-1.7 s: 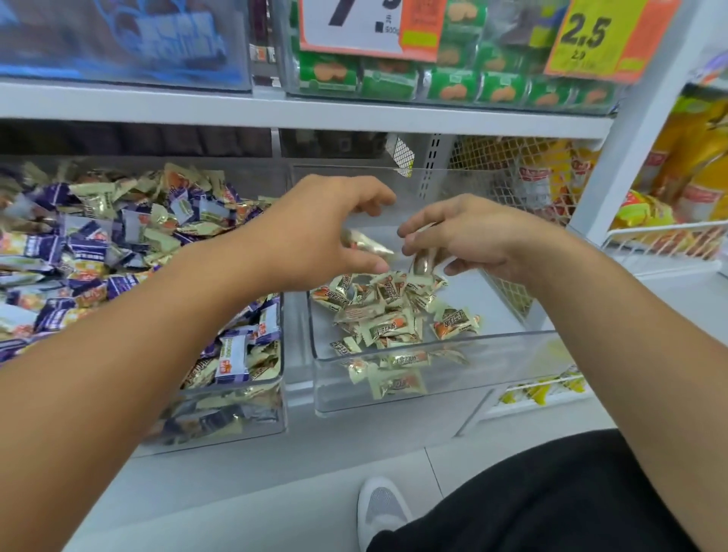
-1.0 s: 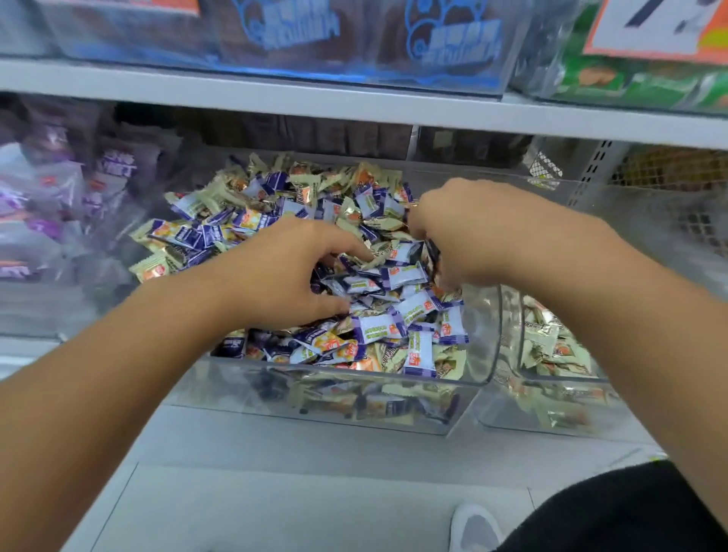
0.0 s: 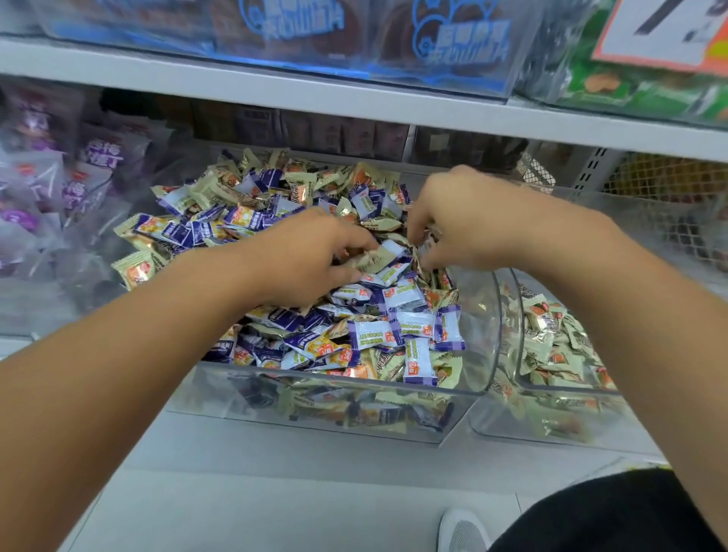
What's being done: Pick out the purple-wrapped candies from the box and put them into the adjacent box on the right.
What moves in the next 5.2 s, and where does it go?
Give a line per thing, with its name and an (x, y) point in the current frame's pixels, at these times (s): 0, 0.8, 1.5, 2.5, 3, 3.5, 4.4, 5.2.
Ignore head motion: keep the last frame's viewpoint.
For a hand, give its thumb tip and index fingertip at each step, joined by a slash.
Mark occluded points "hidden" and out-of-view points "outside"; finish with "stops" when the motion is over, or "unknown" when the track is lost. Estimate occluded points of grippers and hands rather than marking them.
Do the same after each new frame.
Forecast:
bunch of gold-wrapped candies: (371, 261) (310, 213) (296, 209) (313, 216) (462, 194) (543, 298) hidden hidden
bunch of gold-wrapped candies: (428, 245) (360, 215) (382, 227) (394, 252) (570, 225) (621, 284) hidden hidden
left hand: (364, 270)/(378, 248) (352, 236)/(345, 225) (304, 228)/(323, 214) (337, 225)/(326, 222) (502, 197)/(479, 187) (591, 278)/(601, 232) (370, 288)/(316, 298) (377, 268)/(377, 229)
right hand: (423, 262)/(424, 248) (359, 227)/(345, 208) (386, 238)/(390, 223) (393, 280)/(422, 258) (562, 238)/(569, 242) (602, 266)/(593, 273) (388, 237)/(401, 245) (395, 261)/(391, 259)

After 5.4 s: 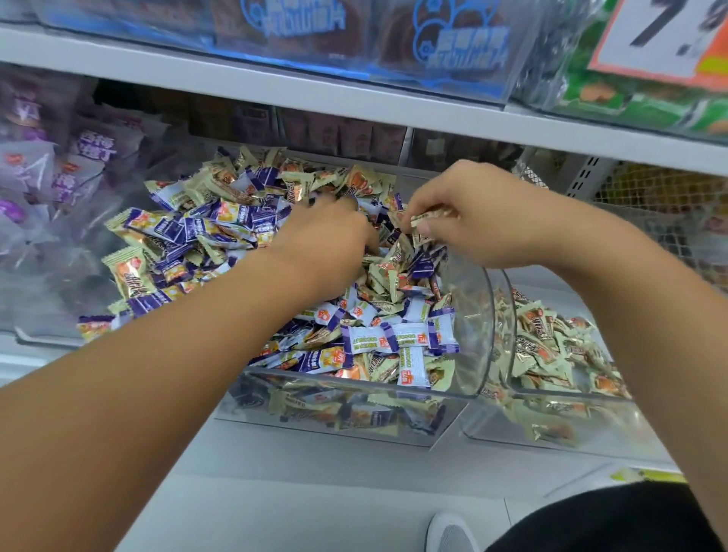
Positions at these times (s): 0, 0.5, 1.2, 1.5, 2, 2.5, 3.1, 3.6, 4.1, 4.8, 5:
bunch of gold-wrapped candies: hidden (341, 208) (348, 240) (362, 249) (374, 227) (572, 222) hidden hidden hidden hidden hidden
bunch of gold-wrapped candies: (428, 219) (391, 257) (398, 262) (408, 267) (464, 213) (620, 289) hidden hidden hidden hidden hidden
left hand: (368, 260)/(383, 235) (340, 210)/(346, 192) (361, 248)/(370, 253) (377, 279)/(384, 260) (403, 234)/(399, 240) (600, 223)/(601, 225) (488, 210)/(489, 197) (346, 330)/(354, 314) (355, 304)/(357, 289) (345, 380)/(322, 361) (303, 361)/(311, 344)
right hand: (415, 225)/(402, 234) (392, 273)/(367, 248) (383, 288)/(373, 266) (400, 279)/(383, 278) (447, 225)/(443, 228) (577, 275)/(572, 279) (582, 229)/(569, 215) (428, 384)/(388, 314) (393, 286)/(371, 282) (422, 347)/(393, 355) (405, 374)/(397, 362)

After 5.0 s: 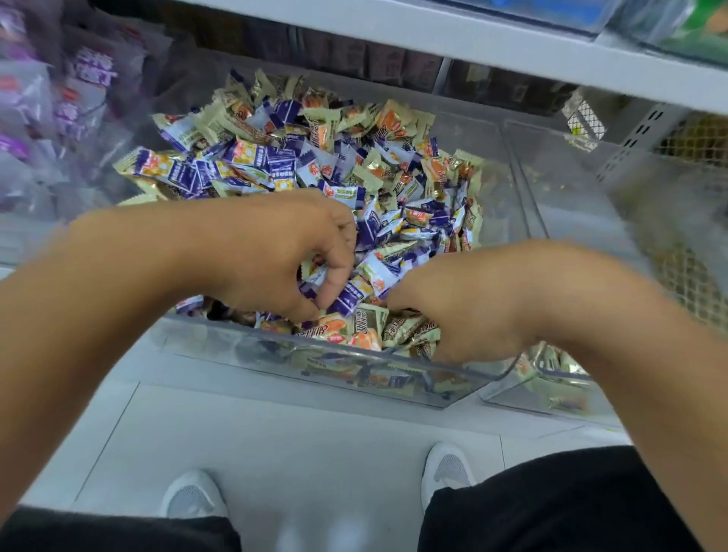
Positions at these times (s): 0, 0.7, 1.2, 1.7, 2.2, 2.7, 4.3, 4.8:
bunch of gold-wrapped candies: hidden (359, 271) (413, 276) (374, 261) (368, 249) (371, 238) hidden hidden
bunch of gold-wrapped candies: (407, 330) (404, 251) (413, 285) (421, 317) (428, 347) (444, 322) hidden hidden
bunch of purple and gold candies: hidden hidden hidden hidden hidden hidden (395, 295) (375, 313)
left hand: (326, 325)/(335, 310) (387, 293)/(364, 271) (423, 263)/(403, 236) (409, 264)/(379, 274) (389, 248)/(362, 264) (392, 238)/(358, 259) (410, 276)/(380, 345) (382, 264)/(343, 308)
right hand: (429, 344)/(420, 328) (397, 266)/(386, 246) (446, 247)/(469, 260) unknown

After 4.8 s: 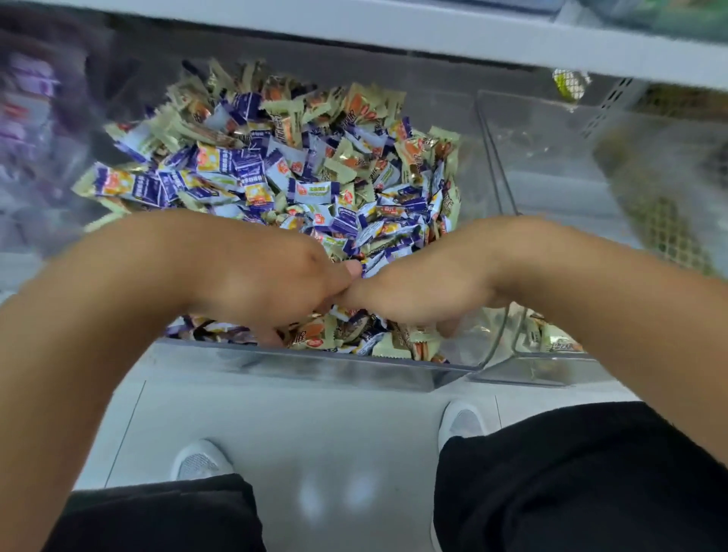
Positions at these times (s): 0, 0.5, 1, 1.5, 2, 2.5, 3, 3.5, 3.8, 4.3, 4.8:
bunch of purple and gold candies: (355, 313) (359, 286) (376, 197) hidden hidden hidden hidden hidden hidden hidden hidden
bunch of gold-wrapped candies: hidden hidden hidden (317, 181) (320, 191) (346, 231) (319, 233) (342, 275) (345, 270) (325, 249) (560, 169)
bunch of gold-wrapped candies: hidden hidden hidden (383, 165) (403, 160) (414, 229) (404, 238) (412, 265) (412, 263) (406, 278) (655, 209)
left hand: (358, 264)/(324, 311) (344, 238)/(351, 276) (367, 203)/(358, 162) (342, 200)/(344, 157) (319, 202)/(350, 205) (382, 251)/(334, 208) (335, 246)/(304, 237) (362, 296)/(343, 256) (357, 284)/(327, 266) (353, 262)/(337, 240) (597, 190)/(580, 178)

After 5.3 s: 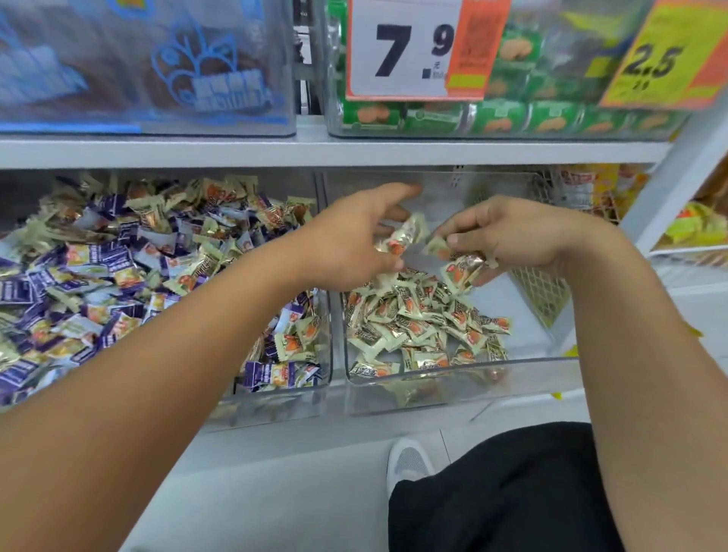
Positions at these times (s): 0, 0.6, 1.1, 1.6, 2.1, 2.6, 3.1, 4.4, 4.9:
bunch of gold-wrapped candies: hidden (234, 351) (224, 343) (169, 317) (191, 376) (175, 303) (203, 380) (209, 264) (382, 225)
bunch of gold-wrapped candies: hidden (277, 345) (284, 348) (275, 328) (270, 321) (247, 357) (259, 336) (329, 251) (450, 261)
left hand: (405, 269)/(418, 191) (233, 351)/(233, 333) (222, 344)/(212, 347) (184, 329)/(203, 315) (190, 401)/(234, 389) (207, 329)/(187, 304) (205, 394)/(226, 378) (229, 241)/(235, 265) (405, 230)/(387, 220)
right hand: (447, 244)/(433, 252) (289, 317)/(260, 334) (281, 331)/(286, 332) (264, 361)/(261, 353) (263, 352)/(258, 340) (243, 374)/(221, 369) (239, 358)/(229, 347) (294, 249)/(337, 272) (420, 249)/(415, 254)

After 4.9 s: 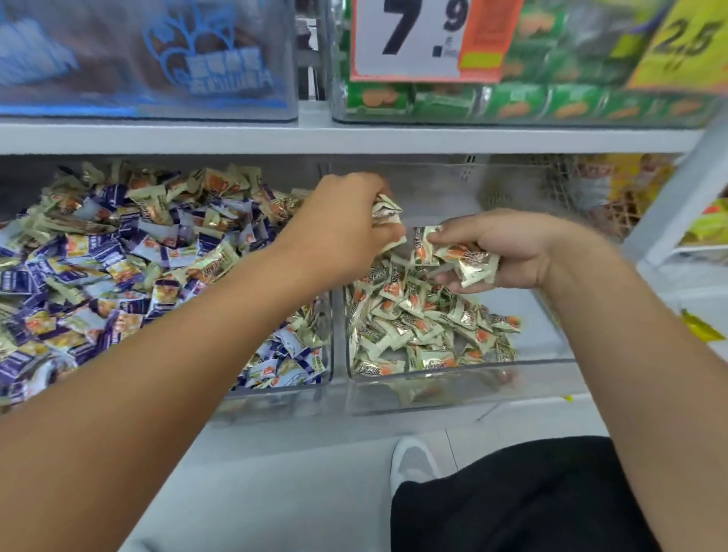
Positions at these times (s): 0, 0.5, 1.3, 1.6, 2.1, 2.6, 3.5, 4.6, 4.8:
bunch of gold-wrapped candies: (387, 216) (397, 289) hidden hidden hidden hidden hidden hidden hidden
bunch of gold-wrapped candies: (457, 256) (439, 255) hidden hidden hidden hidden hidden hidden hidden
bunch of gold-wrapped candies: hidden hidden hidden hidden (224, 286) (180, 270) (201, 281) (158, 258) (180, 272)
bunch of gold-wrapped candies: hidden hidden hidden (248, 305) (277, 317) (276, 326) (246, 369) (250, 300) (251, 289)
left hand: (411, 223)/(391, 212) (408, 252)/(415, 208) (202, 338)/(187, 341) (215, 322)/(198, 323) (224, 293)/(211, 294) (175, 274)/(162, 263) (200, 291)/(199, 271) (158, 274)/(168, 235) (177, 285)/(186, 256)
right hand: (427, 243)/(421, 249) (428, 248)/(436, 254) (266, 327)/(283, 319) (272, 312)/(274, 310) (263, 351)/(282, 311) (290, 346)/(266, 320) (260, 376)/(244, 359) (274, 278)/(227, 296) (280, 274)/(262, 277)

